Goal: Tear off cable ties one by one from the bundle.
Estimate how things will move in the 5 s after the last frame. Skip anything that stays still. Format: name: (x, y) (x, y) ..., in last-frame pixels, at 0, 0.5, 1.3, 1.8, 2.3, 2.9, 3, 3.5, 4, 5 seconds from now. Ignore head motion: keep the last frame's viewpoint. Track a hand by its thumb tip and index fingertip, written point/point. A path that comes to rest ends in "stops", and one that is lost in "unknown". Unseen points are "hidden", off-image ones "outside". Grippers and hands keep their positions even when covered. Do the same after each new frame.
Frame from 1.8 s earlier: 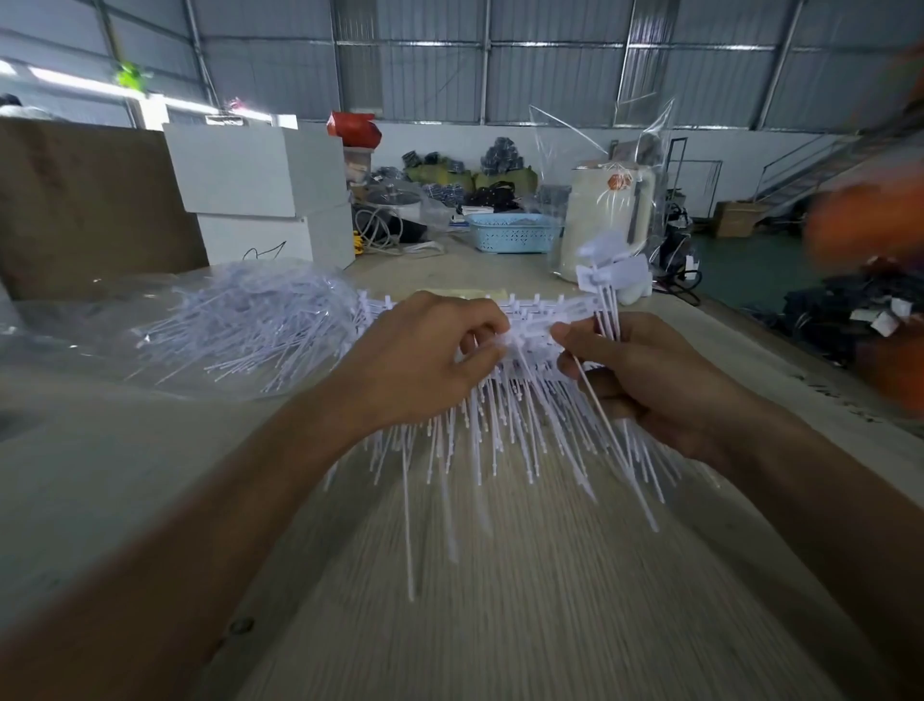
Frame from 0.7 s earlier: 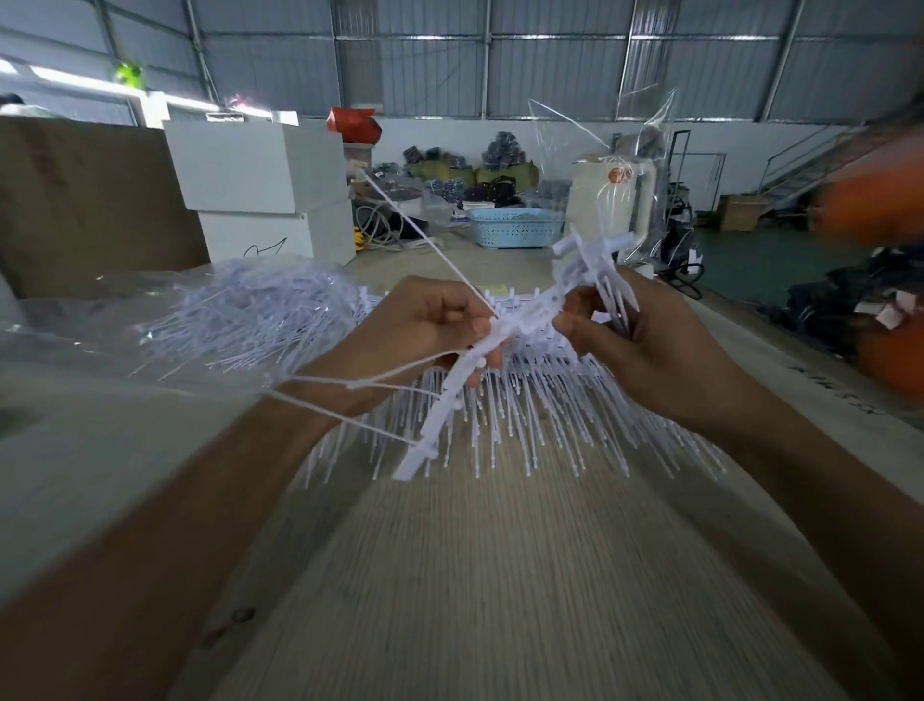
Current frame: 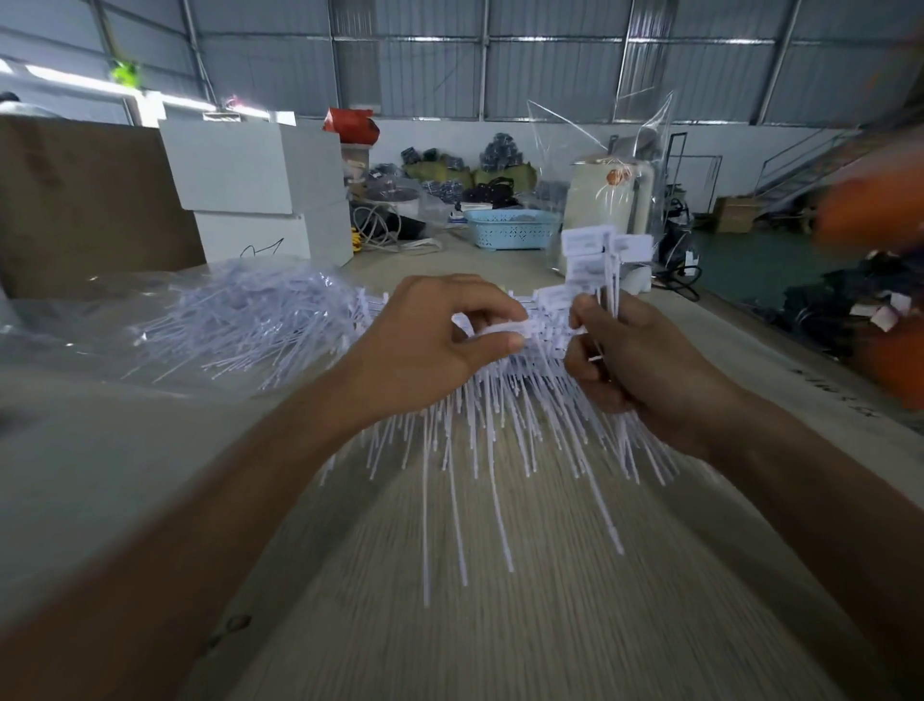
bunch of loose white cable ties: (606, 275) (590, 274) (589, 272) (593, 267) (588, 265) (569, 273) (572, 274) (556, 278) (560, 291) (619, 258)
left hand: (519, 335)/(523, 316) (543, 339)/(538, 296) (500, 318)/(509, 312) (510, 335)/(515, 319) (518, 337)/(531, 309) (544, 356)/(505, 305) (546, 355)/(512, 306) (503, 333)/(510, 321) (503, 331)/(517, 322) (507, 330)/(530, 287)
right hand: (577, 296)/(575, 323) (544, 322)/(555, 338) (549, 315)/(566, 358) (554, 313)/(581, 342) (569, 304)/(594, 339) (523, 327)/(557, 353) (529, 328)/(563, 351) (540, 315)/(561, 350) (564, 311)/(569, 326) (584, 272)/(591, 315)

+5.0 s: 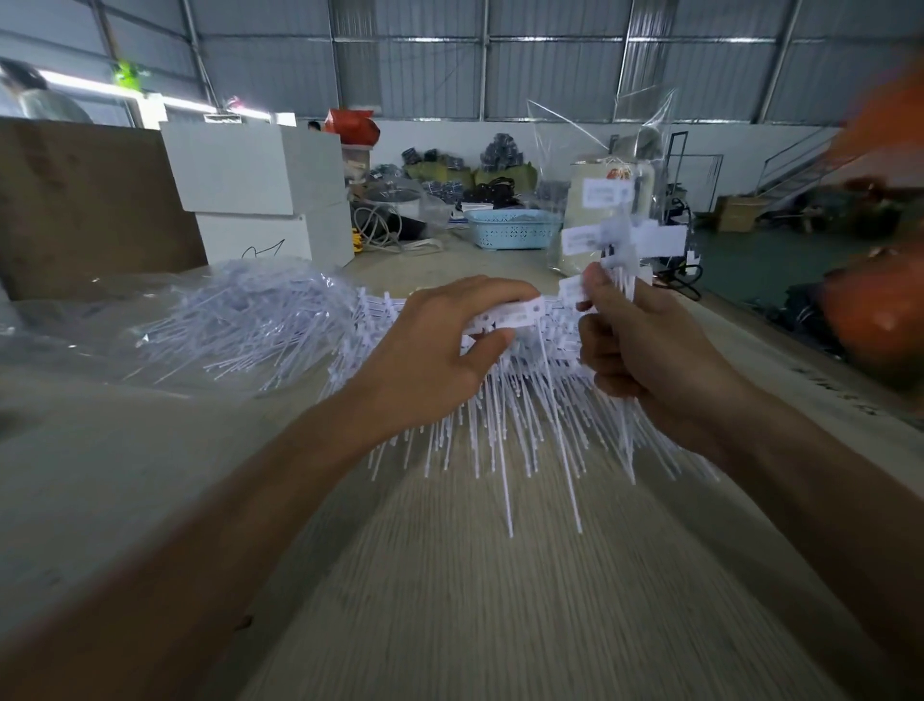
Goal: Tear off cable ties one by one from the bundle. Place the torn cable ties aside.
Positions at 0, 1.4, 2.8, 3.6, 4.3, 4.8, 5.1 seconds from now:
strip of white cable ties: (505, 317) (529, 322) hidden hidden hidden hidden hidden
bunch of loose white cable ties: (621, 257) (623, 267) (648, 286) (488, 232) (176, 353) (249, 341) (220, 310)
clear plastic bag of cable ties: (243, 325) (243, 325) (243, 325) (243, 325) (219, 317) (212, 307) (215, 302)
left hand: (509, 330)/(532, 287) (484, 337)/(515, 315) (604, 371)/(606, 411) (455, 266)/(471, 299) (140, 378)/(138, 398) (217, 358)/(217, 372) unknown
right hand: (586, 272)/(593, 315) (571, 298)/(585, 339) (599, 264)/(571, 333) (450, 259)/(439, 330) (304, 290)/(294, 286) (262, 160)/(293, 213) (253, 153)/(283, 207)

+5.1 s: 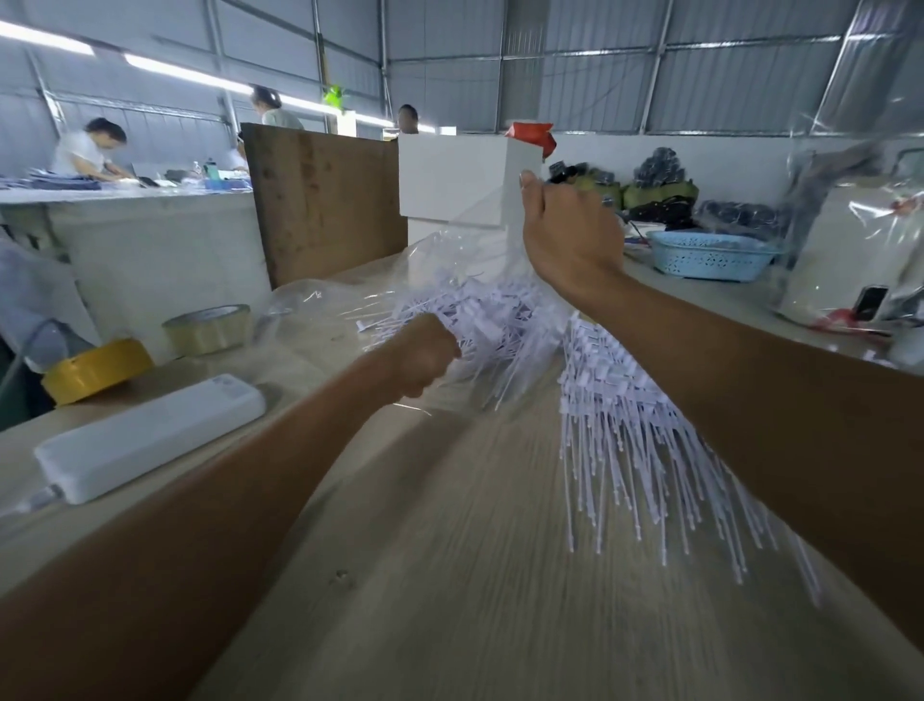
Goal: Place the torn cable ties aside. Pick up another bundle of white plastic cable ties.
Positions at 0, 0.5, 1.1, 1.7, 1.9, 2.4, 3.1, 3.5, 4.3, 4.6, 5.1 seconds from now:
bunch of loose white cable ties: (446, 320) (406, 273) hidden hidden hidden hidden hidden hidden hidden hidden hidden
clear plastic bag of cable ties: (455, 315) (467, 309) (453, 301) (438, 309) (432, 314) (428, 316) (433, 324) (440, 334) stops
strip of white cable ties: hidden hidden hidden hidden hidden hidden hidden hidden (792, 417) (814, 382) outside
right hand: (532, 169)/(538, 225) (540, 187)/(557, 231) (574, 192)/(576, 214) (553, 227)/(561, 248) (583, 269)/(577, 261) (612, 284)/(583, 280) (600, 285)/(573, 269) (698, 379)/(678, 345) (821, 481)/(795, 441) (841, 469)/(815, 436) outside

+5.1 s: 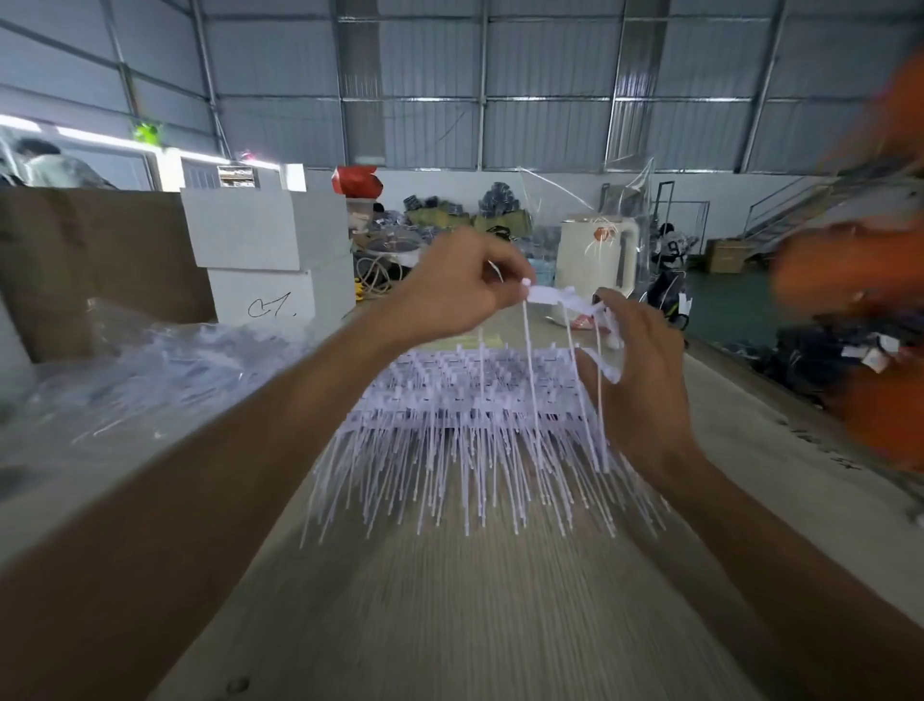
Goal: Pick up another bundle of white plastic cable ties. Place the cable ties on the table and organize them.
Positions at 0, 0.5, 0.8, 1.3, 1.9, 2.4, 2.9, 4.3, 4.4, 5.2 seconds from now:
strip of white cable ties: (563, 299) (523, 319) (501, 383) (514, 440) (536, 457) (560, 452) (552, 465) (534, 479) (540, 480) (543, 466)
bunch of loose white cable ties: hidden hidden hidden hidden hidden (400, 427) (426, 457) (402, 476) (402, 479) (427, 459)
left hand: (523, 287)/(531, 276) (435, 355)/(441, 351) (406, 395)/(419, 382) (425, 417)/(442, 430) (430, 445)/(427, 464) (404, 403)/(422, 415) (467, 428)/(472, 443) (451, 463)/(462, 464) (443, 464)/(449, 460) (486, 428)/(477, 453)
right hand: (580, 351)/(600, 296) (578, 318)/(569, 297) (583, 367)/(549, 357) (471, 450)/(473, 451) (457, 457)/(468, 464) (494, 440)/(499, 458) (461, 450)/(472, 424) (482, 475)/(467, 484) (490, 477)/(476, 485) (468, 459)/(482, 435)

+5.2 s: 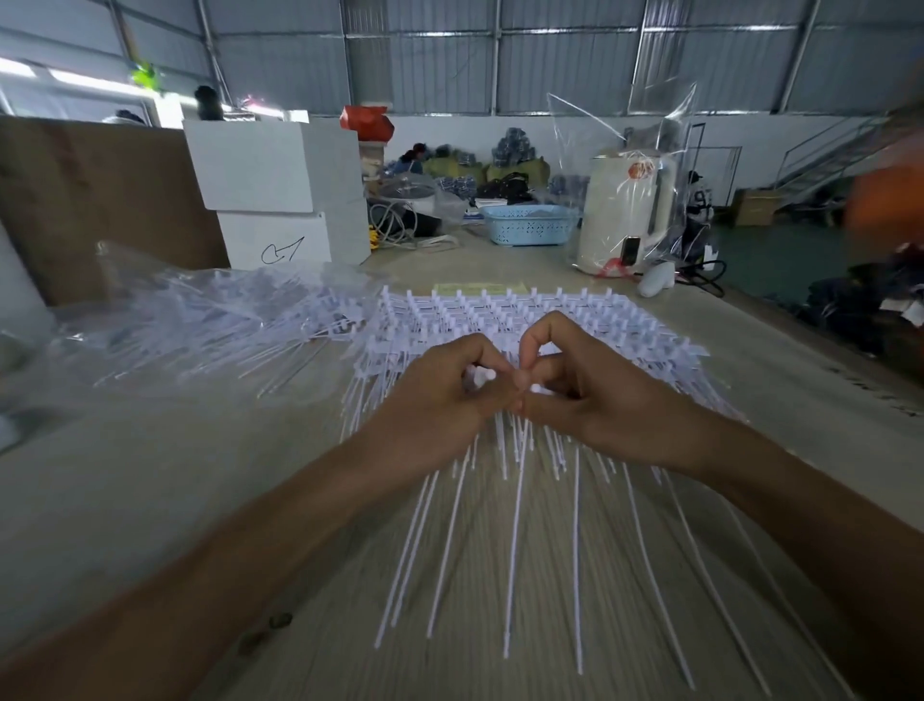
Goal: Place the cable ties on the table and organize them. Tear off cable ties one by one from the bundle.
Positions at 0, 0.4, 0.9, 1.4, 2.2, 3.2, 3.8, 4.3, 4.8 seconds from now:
strip of white cable ties: (592, 405) (599, 400) (589, 401) (574, 397) (572, 407) (581, 396) (644, 362) (582, 402) (574, 400)
bunch of loose white cable ties: (465, 397) (455, 406) (438, 408) (416, 412) (444, 412) (444, 401) (379, 350) (461, 398) (446, 394)
left hand: (530, 364)/(519, 392) (508, 365)/(505, 389) (488, 362)/(481, 401) (503, 368)/(478, 402) (489, 375)/(504, 386) (498, 350)/(477, 401) (437, 312)/(430, 339) (532, 374)/(500, 404) (503, 355)/(485, 390)
right hand: (509, 397)/(523, 372) (507, 389)/(514, 380) (508, 394)/(528, 401) (517, 392)/(549, 411) (514, 415)/(517, 394) (519, 393)/(537, 413) (582, 350)/(601, 375) (504, 398)/(511, 403) (525, 392)/(541, 415)

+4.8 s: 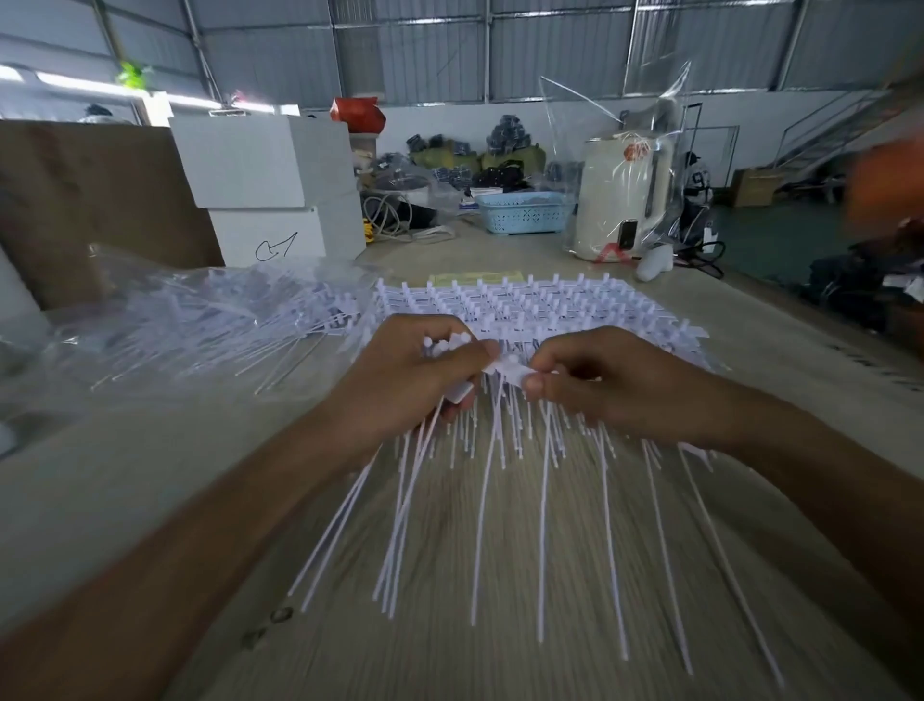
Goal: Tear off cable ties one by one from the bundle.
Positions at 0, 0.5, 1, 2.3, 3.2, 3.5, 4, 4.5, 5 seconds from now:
strip of white cable ties: (570, 386) (557, 381) (629, 353) (552, 394) (548, 390) (551, 394) (538, 390) (548, 397) (530, 378)
bunch of loose white cable ties: (440, 384) (413, 397) (391, 358) (439, 396) (452, 394) (458, 393) (443, 388) (409, 398) (458, 395)
left hand: (497, 343)/(480, 380) (475, 369)/(447, 384) (451, 323)/(435, 340) (485, 367)/(496, 362) (496, 361)/(504, 364) (524, 385)/(509, 370) (485, 366)/(467, 367) (466, 401)/(452, 395) (497, 346)/(508, 367)
right hand: (521, 380)/(538, 403) (508, 376)/(527, 388) (581, 345)/(602, 366) (514, 395)/(527, 403) (519, 397)/(523, 372) (507, 398)/(518, 371) (513, 398)/(543, 417) (521, 399)/(549, 419) (512, 386)/(518, 364)

